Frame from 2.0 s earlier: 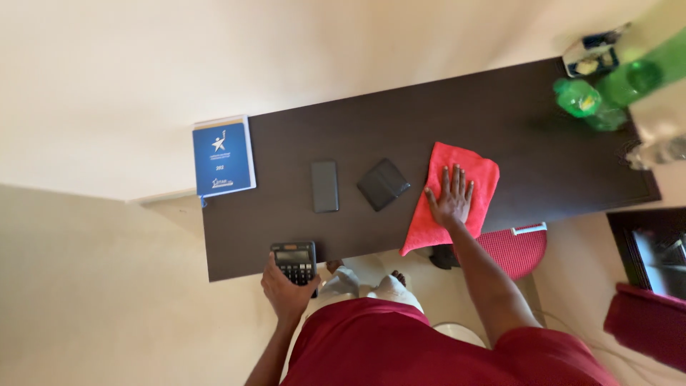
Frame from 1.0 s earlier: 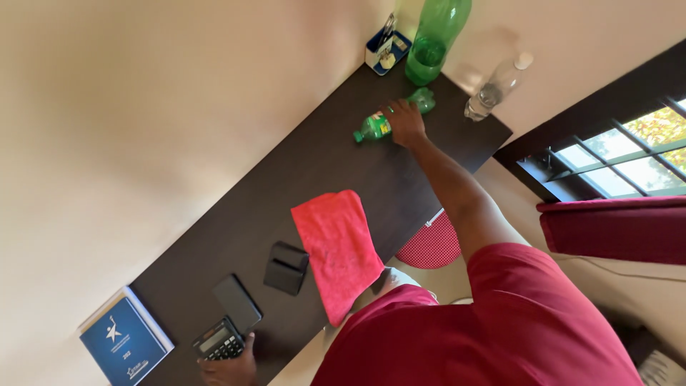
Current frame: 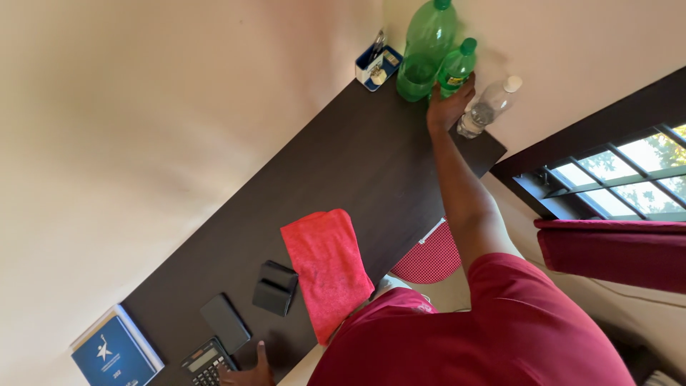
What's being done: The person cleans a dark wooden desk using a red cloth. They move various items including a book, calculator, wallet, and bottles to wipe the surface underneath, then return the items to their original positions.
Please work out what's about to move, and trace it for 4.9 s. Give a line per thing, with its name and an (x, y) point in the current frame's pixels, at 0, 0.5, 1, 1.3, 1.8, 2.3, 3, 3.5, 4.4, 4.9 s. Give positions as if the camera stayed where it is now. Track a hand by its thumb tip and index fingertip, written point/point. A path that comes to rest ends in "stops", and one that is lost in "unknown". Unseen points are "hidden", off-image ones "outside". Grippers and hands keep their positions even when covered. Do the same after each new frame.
red cloth: (327, 269) (327, 269) (352, 221) (334, 228) (376, 243) (267, 271) (247, 290) (321, 295) (387, 181) (355, 205)
small green bottle: (454, 71) (466, 83) stops
large black wallet: (273, 293) (273, 293) (273, 293) (280, 301) (300, 281) outside outside (276, 377) (270, 292) (265, 295)
left hand: (260, 338)/(213, 363) (266, 345)/(221, 373) (262, 362)/(220, 385) (283, 326)/(250, 322) (312, 301)/(270, 281) outside outside outside (290, 292)/(243, 292) (287, 288)/(239, 298)
right hand: (436, 85)/(475, 71) (327, 234)/(339, 199) (328, 226)/(334, 189) (311, 236)/(314, 204) (351, 266)/(362, 226) (247, 287)/(236, 256) (230, 303)/(208, 286) (298, 302)/(295, 269) (361, 178)/(377, 143) (333, 211)/(331, 172)

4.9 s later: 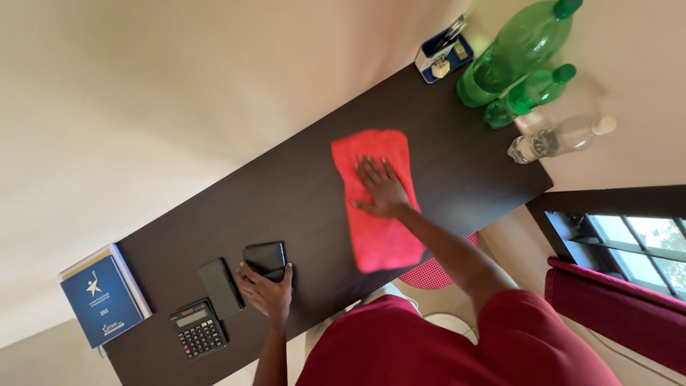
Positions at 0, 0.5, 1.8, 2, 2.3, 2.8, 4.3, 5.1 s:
red cloth: (377, 198) (412, 131) (373, 184) (356, 269) (356, 321) (367, 315) (365, 248) outside
large black wallet: (265, 263) (264, 257) (281, 243) (285, 239) (288, 240) (280, 248) (280, 256) (264, 349)
left hand: (289, 263)/(240, 262) (295, 261)/(243, 257) (299, 259)/(250, 247) (304, 248)/(259, 232) (305, 254)/(259, 234) (299, 266)/(250, 244) (302, 268)/(252, 254) (274, 381)/(218, 354)
right hand: (354, 199)/(361, 159) (380, 131)/(406, 94) (351, 177)/(375, 144) (334, 242)/(352, 204) (333, 262)/(360, 231) (341, 254)/(363, 218) (337, 223)/(353, 185) (287, 322)/(297, 288)

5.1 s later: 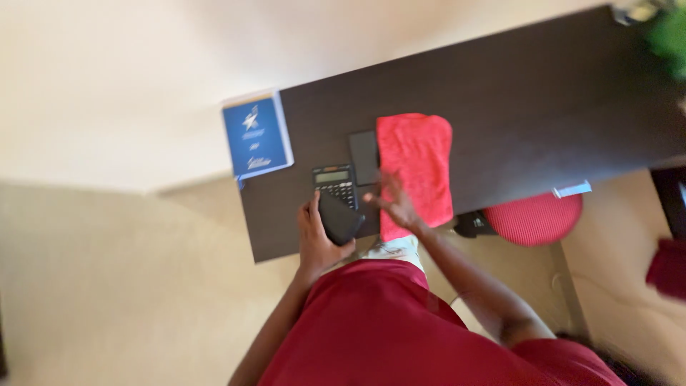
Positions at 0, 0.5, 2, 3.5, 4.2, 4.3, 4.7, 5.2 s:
large black wallet: (339, 219) (387, 202) (430, 125) (435, 125) (434, 124) (434, 125) (437, 122) (439, 123)
small white plug adapter: hidden hidden outside (557, 7) outside outside outside outside
left hand: (351, 238)/(314, 192) (390, 218)/(379, 176) (433, 125)/(426, 123) (437, 125)/(431, 122) (436, 125)/(428, 123) (438, 125)/(430, 122) (441, 123)/(431, 121) (445, 124)/(435, 122)
right hand: (370, 198)/(380, 177) (395, 200)/(399, 187) outside outside outside outside outside outside

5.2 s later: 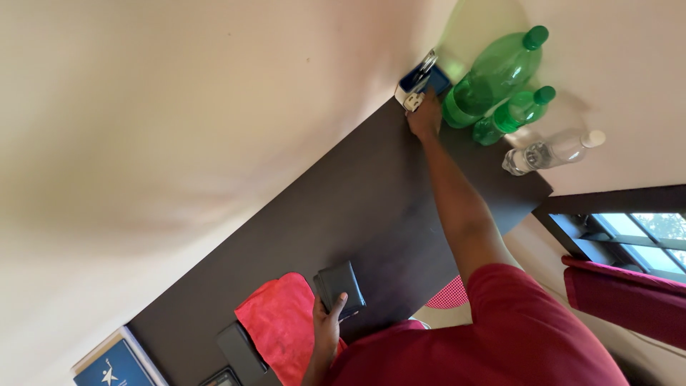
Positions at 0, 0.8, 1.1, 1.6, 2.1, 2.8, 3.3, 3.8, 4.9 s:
large black wallet: (339, 289) (351, 230) (349, 240) (350, 277) (354, 279) (357, 268) (430, 72) (446, 59) hidden
slim black wallet: hidden (372, 213) (430, 69) hidden hidden (451, 60) hidden hidden hidden
left hand: (342, 294)/(336, 285) (368, 229)/(354, 225) (351, 239)/(344, 233) (352, 276)/(347, 272) (355, 277)/(350, 274) (355, 279)/(346, 257) (369, 240)/(341, 213) (373, 276)/(360, 254) (368, 293)/(364, 279)
right hand: (407, 112)/(428, 87) (374, 216)/(374, 192) (447, 73)/(452, 56) (456, 40)/(455, 43) (456, 46)/(455, 46) (417, 115)/(416, 112) (442, 89)/(454, 58) (457, 46)/(464, 39) (433, 74)/(430, 67)

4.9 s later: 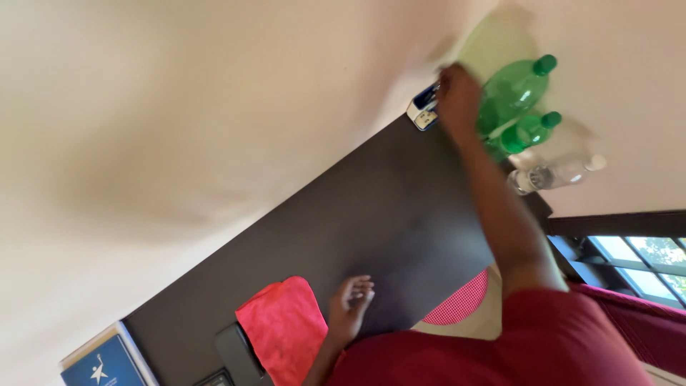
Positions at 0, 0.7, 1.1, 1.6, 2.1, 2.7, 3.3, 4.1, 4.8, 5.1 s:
red cloth: (283, 326) (312, 358) (334, 343) (461, 284) (435, 273) (332, 350) (264, 365) stops
stack of books with blue cover: (105, 363) (105, 363) (105, 363) (105, 363) (105, 363) (105, 363) outside outside (258, 366) (357, 287)
left hand: (370, 290)/(367, 277) (303, 359)/(283, 343) outside outside outside outside outside outside outside (341, 320)/(321, 301)
right hand: (446, 86)/(443, 79) (301, 343)/(298, 307) (309, 352)/(307, 313) (430, 277)/(449, 248) (401, 266)/(427, 235) (305, 375)/(299, 335) outside/(237, 379) outside (268, 381)/(269, 360) (370, 311)/(373, 290)

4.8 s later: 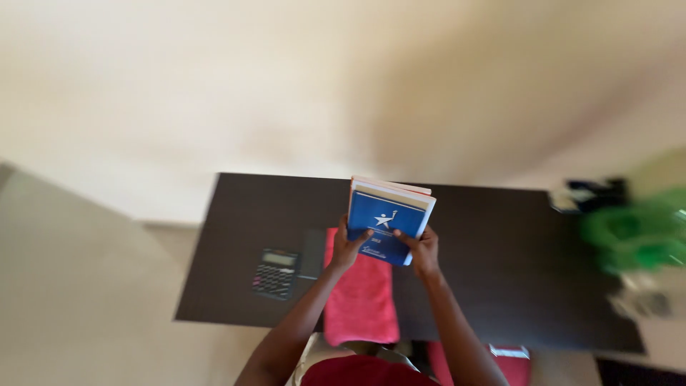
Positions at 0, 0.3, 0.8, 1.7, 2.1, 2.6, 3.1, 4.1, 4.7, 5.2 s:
stack of books with blue cover: (387, 222) (482, 233) (507, 245) (495, 241) (470, 253) (503, 229) (480, 236) (517, 175) stops
left hand: (371, 231)/(360, 217) (470, 237)/(459, 216) (508, 248)/(500, 223) (500, 243)/(492, 225) (466, 234)/(450, 229) (471, 214)/(478, 222) (448, 227)/(439, 227) unknown
right hand: (395, 233)/(401, 223) (494, 248)/(505, 238) (510, 258)/(527, 245) (506, 249)/(515, 249) (489, 255)/(487, 256) (522, 233)/(517, 233) (502, 239)/(502, 236) (522, 177)/(512, 193) stops

